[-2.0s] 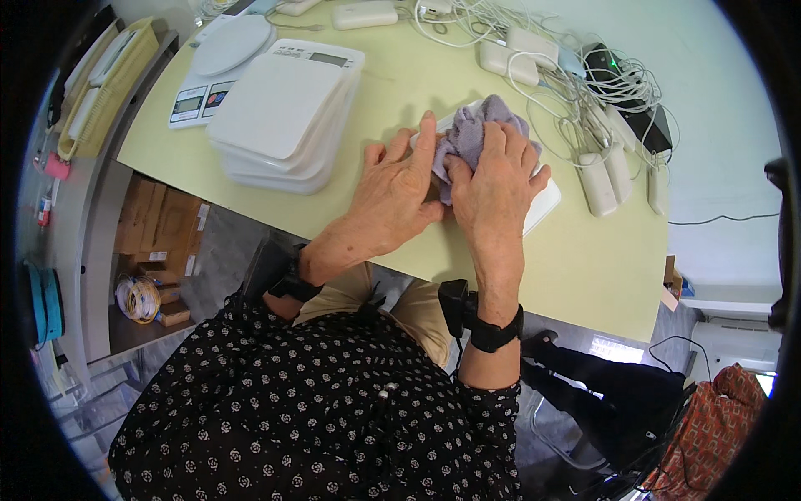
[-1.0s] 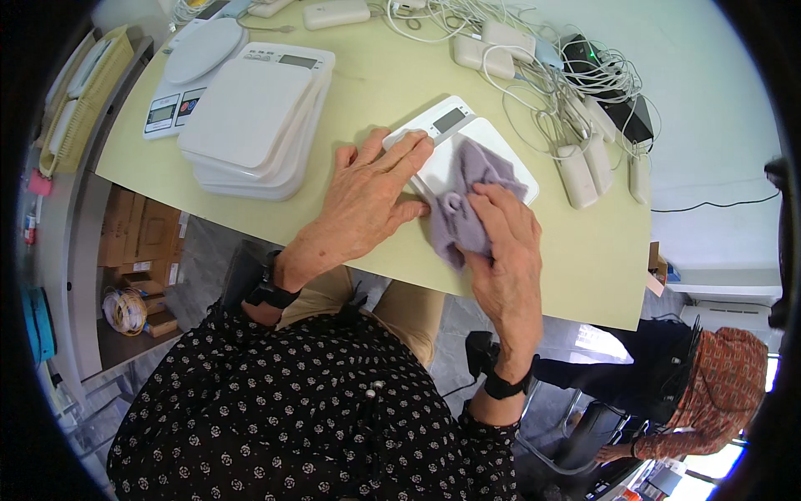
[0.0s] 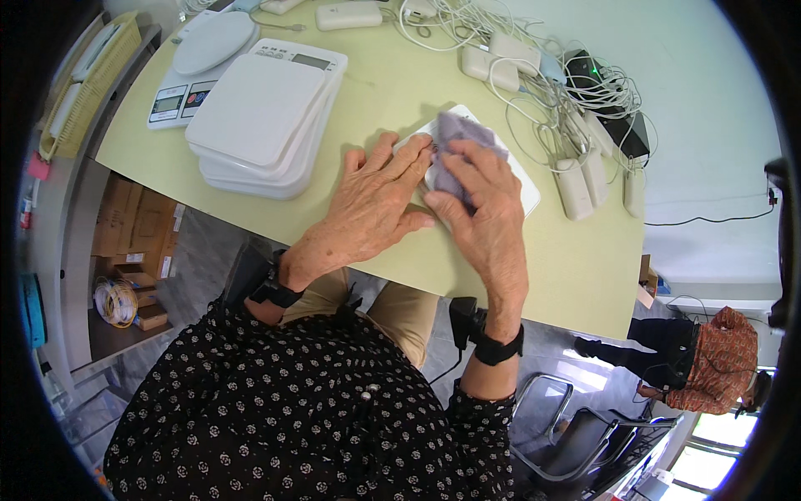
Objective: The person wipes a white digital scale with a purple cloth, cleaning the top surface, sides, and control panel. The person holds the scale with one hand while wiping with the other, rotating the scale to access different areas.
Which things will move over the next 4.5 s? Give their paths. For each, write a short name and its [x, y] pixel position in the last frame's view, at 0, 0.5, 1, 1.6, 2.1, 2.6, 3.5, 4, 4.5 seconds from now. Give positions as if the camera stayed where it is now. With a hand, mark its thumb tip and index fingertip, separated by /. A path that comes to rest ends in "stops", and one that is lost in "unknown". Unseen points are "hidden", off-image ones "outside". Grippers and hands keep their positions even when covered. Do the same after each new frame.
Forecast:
purple cloth: [461, 150] [537, 214] [549, 218] [516, 143] [477, 123] [513, 138] [506, 206] [492, 221] [539, 245]
left hand: [423, 224]/[424, 151] [424, 225]/[429, 153] [422, 224]/[431, 154] [424, 224]/[431, 154] [425, 223]/[430, 153] [426, 222]/[430, 154] [423, 219]/[425, 152] [416, 216]/[422, 152] [409, 213]/[429, 184]
right hand: [434, 201]/[450, 164] [527, 246]/[526, 226] [540, 238]/[541, 221] [504, 171]/[504, 156] [465, 154]/[464, 142] [503, 146]/[509, 138] [473, 229]/[477, 213] [462, 256]/[467, 236] [523, 255]/[544, 245]

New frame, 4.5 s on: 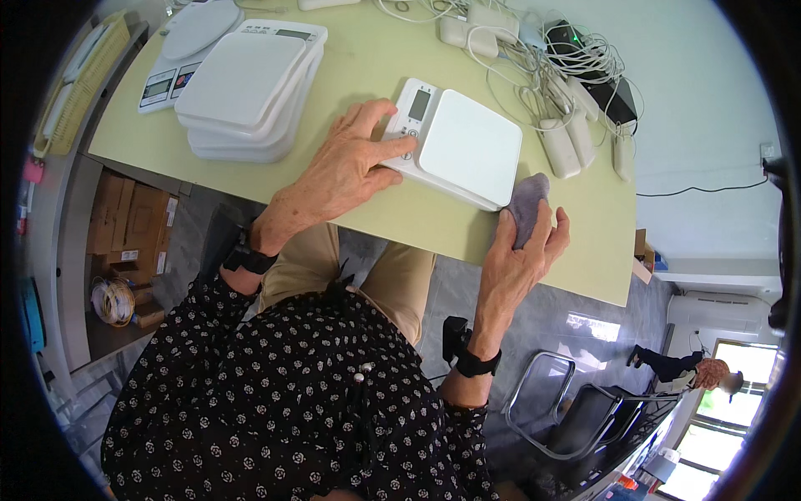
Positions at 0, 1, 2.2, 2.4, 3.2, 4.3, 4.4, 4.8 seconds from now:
white digital scale: [452, 143] [484, 154] [483, 151] [483, 149] stops
purple cloth: [528, 204] [542, 211] [530, 192] [530, 190] [466, 161] [493, 234] [505, 247] [464, 171]
left hand: [391, 176]/[410, 145] [425, 190]/[430, 99] [442, 219]/[440, 121] [442, 216]/[441, 119] [418, 190]/[431, 128] [425, 186]/[435, 140] [424, 185]/[434, 142] [426, 186]/[436, 148]
right hand: [511, 214]/[533, 204] [538, 219]/[551, 211] [517, 200]/[532, 182] [522, 190]/[537, 173] [437, 200]/[448, 171] [507, 222]/[510, 206] [524, 226]/[530, 211] [443, 203]/[444, 177]

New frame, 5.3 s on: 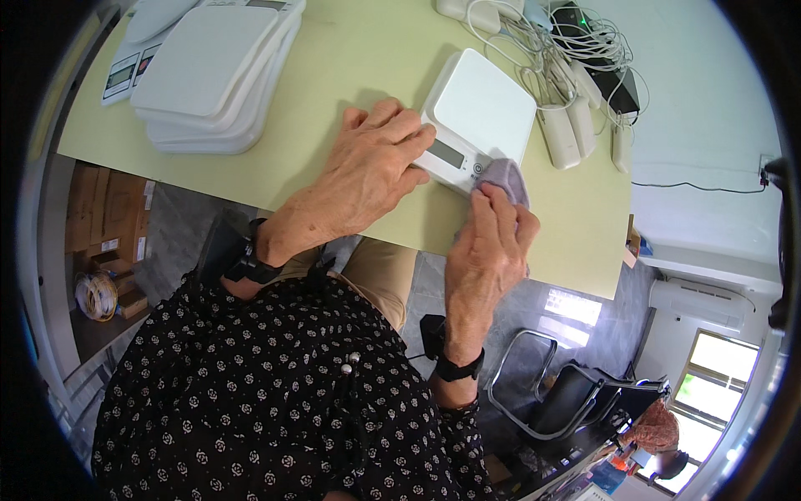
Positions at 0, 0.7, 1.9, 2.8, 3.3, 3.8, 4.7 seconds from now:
white digital scale: [476, 124] [475, 128] [475, 121] [466, 109] [457, 113] [497, 132] [471, 127]
purple cloth: [502, 185] [494, 177] [500, 221] [497, 191] [497, 198] [518, 220] [498, 222]
left hand: [416, 178]/[429, 140] [418, 184]/[435, 151] [461, 70]/[432, 40] [457, 66]/[433, 39] [458, 60]/[440, 40] [465, 71]/[444, 79] [464, 63]/[454, 69]
right hand: [472, 218]/[473, 193] [483, 211]/[485, 176] [511, 205]/[525, 182] [475, 194]/[507, 169] [476, 192]/[511, 172] [547, 192]/[558, 176] [496, 201]/[536, 187]

